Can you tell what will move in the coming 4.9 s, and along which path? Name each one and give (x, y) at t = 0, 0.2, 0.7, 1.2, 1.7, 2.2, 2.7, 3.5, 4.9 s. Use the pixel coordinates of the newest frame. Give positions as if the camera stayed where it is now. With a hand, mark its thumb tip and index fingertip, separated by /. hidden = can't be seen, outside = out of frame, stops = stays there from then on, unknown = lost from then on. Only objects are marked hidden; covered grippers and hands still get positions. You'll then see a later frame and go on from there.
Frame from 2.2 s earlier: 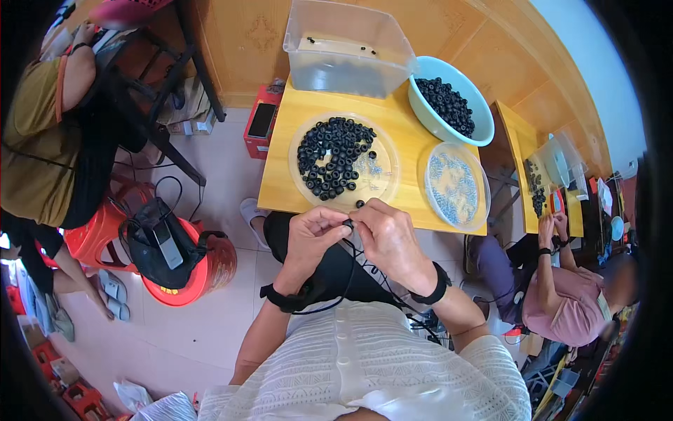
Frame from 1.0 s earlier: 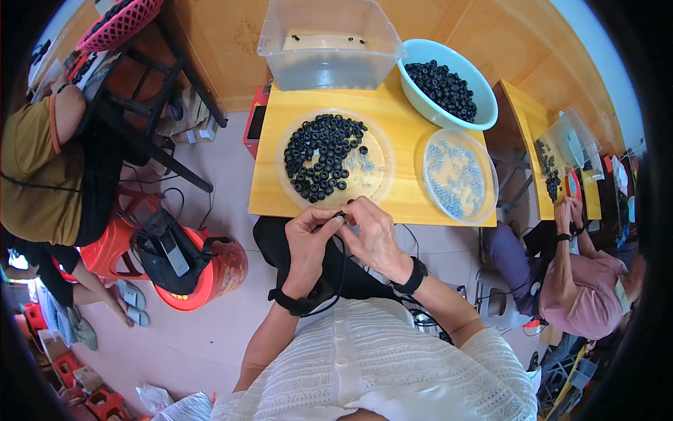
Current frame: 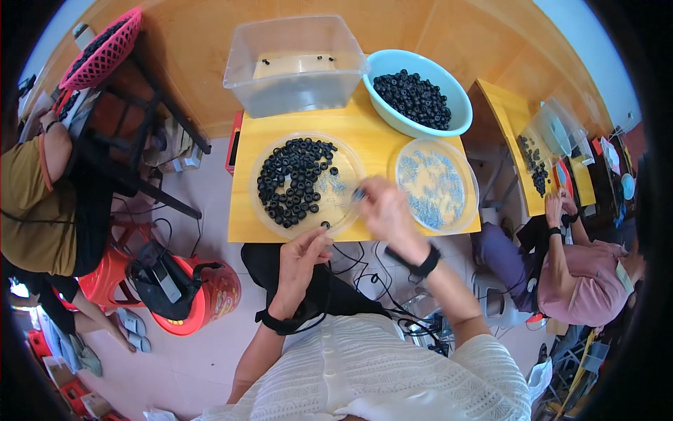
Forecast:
small black plastic wheel: (333, 171) (333, 171) (335, 171) (340, 176) hidden hidden hidden hidden (318, 261)
left hand: (322, 236)/(328, 234) (311, 239)/(318, 234) (303, 245)/(309, 241) (305, 240)/(311, 235) (311, 247)/(313, 238) (304, 247)/(306, 239) (314, 246)/(321, 243) (305, 248)/(309, 241) (318, 266)/(316, 255)
right hand: (366, 200)/(364, 190) (418, 116)/(421, 100) (347, 172)/(337, 165) (348, 182)/(345, 174) (329, 238)/(328, 233) (358, 185)/(354, 181) (323, 243)/(317, 241) (331, 248)/(329, 240) (347, 174)/(342, 169)

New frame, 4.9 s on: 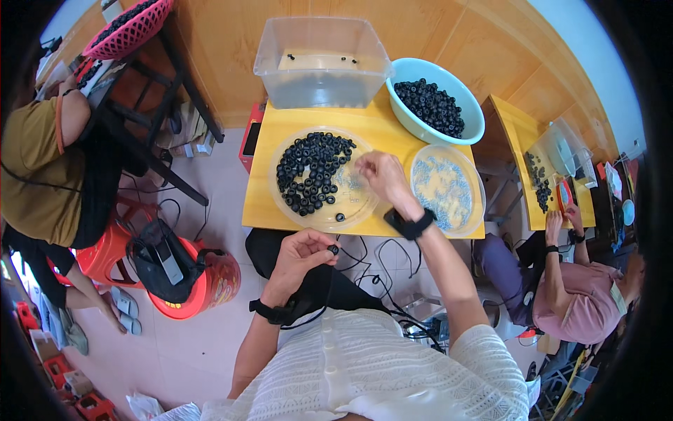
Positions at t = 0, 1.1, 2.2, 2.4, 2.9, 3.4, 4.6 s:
small black plastic wheel: (333, 249) (323, 247) (324, 232) (324, 233) (329, 241) (328, 231) (327, 231)
left hand: (331, 255)/(331, 244) (321, 253)/(320, 242) (319, 236)/(317, 226) (319, 237)/(317, 226) (329, 244)/(326, 234) (326, 237)/(324, 227) (324, 236)/(321, 229)
right hand: (364, 171)/(360, 165) (371, 153)/(368, 153) (338, 230)/(334, 222) (338, 228)/(334, 221) (342, 236)/(333, 234) (342, 231)/(336, 225) (332, 241)/(333, 230)

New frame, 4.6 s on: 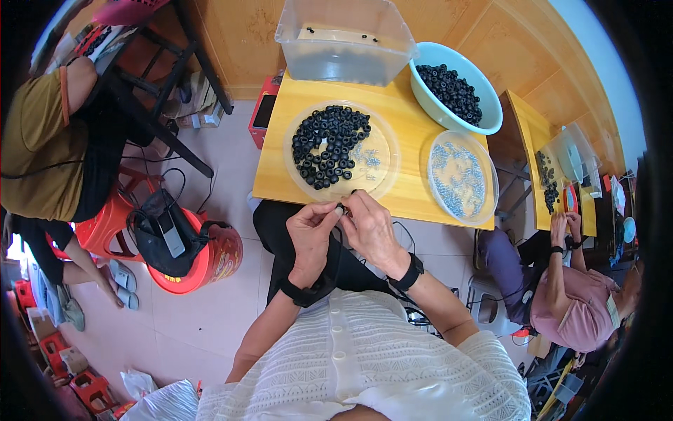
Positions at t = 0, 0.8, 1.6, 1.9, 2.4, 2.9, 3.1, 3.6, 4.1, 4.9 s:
small black plastic wheel: (341, 207) (357, 217) hidden hidden hidden hidden hidden hidden hidden hidden
small black plastic wheel: hidden hidden (366, 128) (365, 134) (366, 141) (332, 213) (325, 208) (326, 209) (327, 210) hidden
left hand: (337, 212)/(334, 204) (349, 214)/(355, 225) (341, 210)/(349, 211) (337, 212)/(344, 213) (333, 210)/(340, 211) (324, 211)/(326, 205) (318, 210)/(321, 205) unknown
right hand: (346, 218)/(348, 206) (361, 223)/(366, 214) (412, 143)/(407, 131) (373, 141)/(366, 134) (367, 149)/(365, 139) (335, 219)/(333, 207) (364, 183)/(360, 175) (378, 181)/(374, 175) (380, 170)/(372, 163) (345, 222)/(341, 209)

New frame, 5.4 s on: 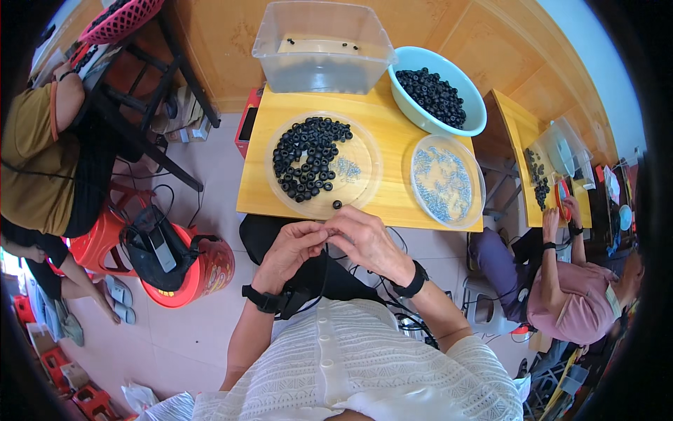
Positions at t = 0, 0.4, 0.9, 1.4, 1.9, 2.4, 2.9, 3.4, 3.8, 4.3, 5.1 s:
small black plastic wheel: hidden (313, 227) (313, 228) (313, 228) (317, 226) (330, 245) (324, 236) (319, 234) (315, 235) (315, 237) (315, 227)
left hand: (322, 232)/(328, 229) (307, 223)/(321, 218) (310, 225)/(321, 217) (309, 226)/(321, 219) (315, 228)/(323, 216) (328, 249)/(333, 237) (320, 240)/(323, 229) (315, 237)/(318, 228) (310, 237)/(313, 228) (310, 238)/(313, 230) (311, 228)/(314, 219)
right hand: (335, 239)/(331, 228) (343, 229)/(341, 220) (339, 226)/(341, 218) (344, 220)/(345, 213) (336, 227)/(333, 219) (336, 247)/(338, 241) (342, 188)/(339, 181) (351, 177)/(344, 169) (359, 173)/(352, 163) (344, 141)/(344, 137) (351, 173)/(347, 169)

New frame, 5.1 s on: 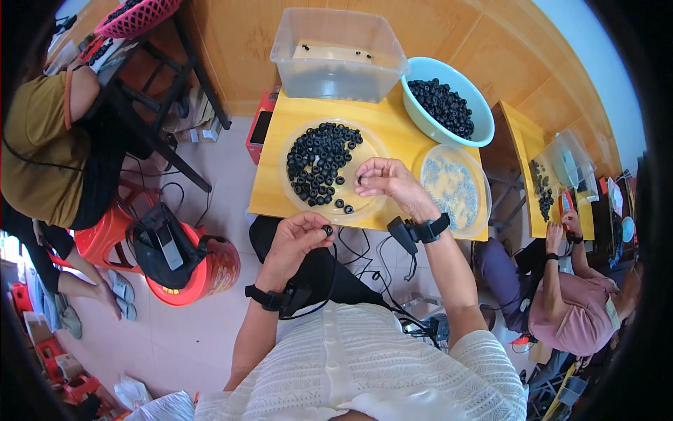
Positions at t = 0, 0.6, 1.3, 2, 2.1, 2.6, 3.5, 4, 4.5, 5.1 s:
small black plastic wheel: (327, 230) (326, 221) (330, 223) (335, 223) (335, 223) (336, 218) (339, 219) (336, 216) (343, 222) (341, 228)
small black plastic wheel: (361, 180) (350, 204) hidden hidden hidden hidden hidden hidden hidden hidden
left hand: (323, 232)/(326, 223) (321, 223)/(324, 214) (326, 227)/(325, 215) (333, 228)/(332, 218) (333, 228)/(332, 218) (335, 222)/(333, 213) (337, 223)/(335, 215) (333, 220)/(332, 215) (339, 224)/(343, 222) (338, 225)/(341, 219)
right hand: (363, 180)/(359, 176) (354, 204)/(350, 199) (345, 223)/(340, 216) (345, 220)/(345, 215) (345, 221)/(346, 218) (345, 217)/(348, 218) (347, 223)/(350, 221) (341, 226)/(346, 217) (349, 228)/(353, 222) (347, 233)/(348, 226)

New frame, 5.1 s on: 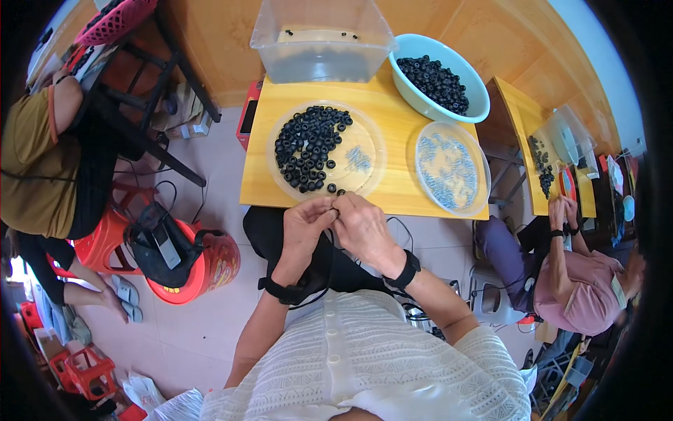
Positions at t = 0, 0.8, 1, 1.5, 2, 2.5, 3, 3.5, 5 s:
small black plastic wheel: (330, 164) (330, 164) (330, 164) (330, 164) (330, 164) (330, 164) (331, 164) (327, 218) (318, 216)
left hand: (332, 210)/(335, 204) (329, 219)/(332, 213) (332, 222)/(334, 216) (333, 220)/(339, 217) (338, 224)/(345, 231) (322, 214)/(331, 214) (314, 215)/(322, 213) (326, 225)/(325, 209) (316, 219)/(316, 211)
right hand: (342, 218)/(342, 210) (332, 229)/(343, 217) (334, 232)/(346, 219) (341, 230)/(348, 216) (340, 234)/(352, 228) (434, 95)/(443, 86) (343, 167)/(335, 161) (333, 216)/(330, 218) (349, 184)/(342, 180)

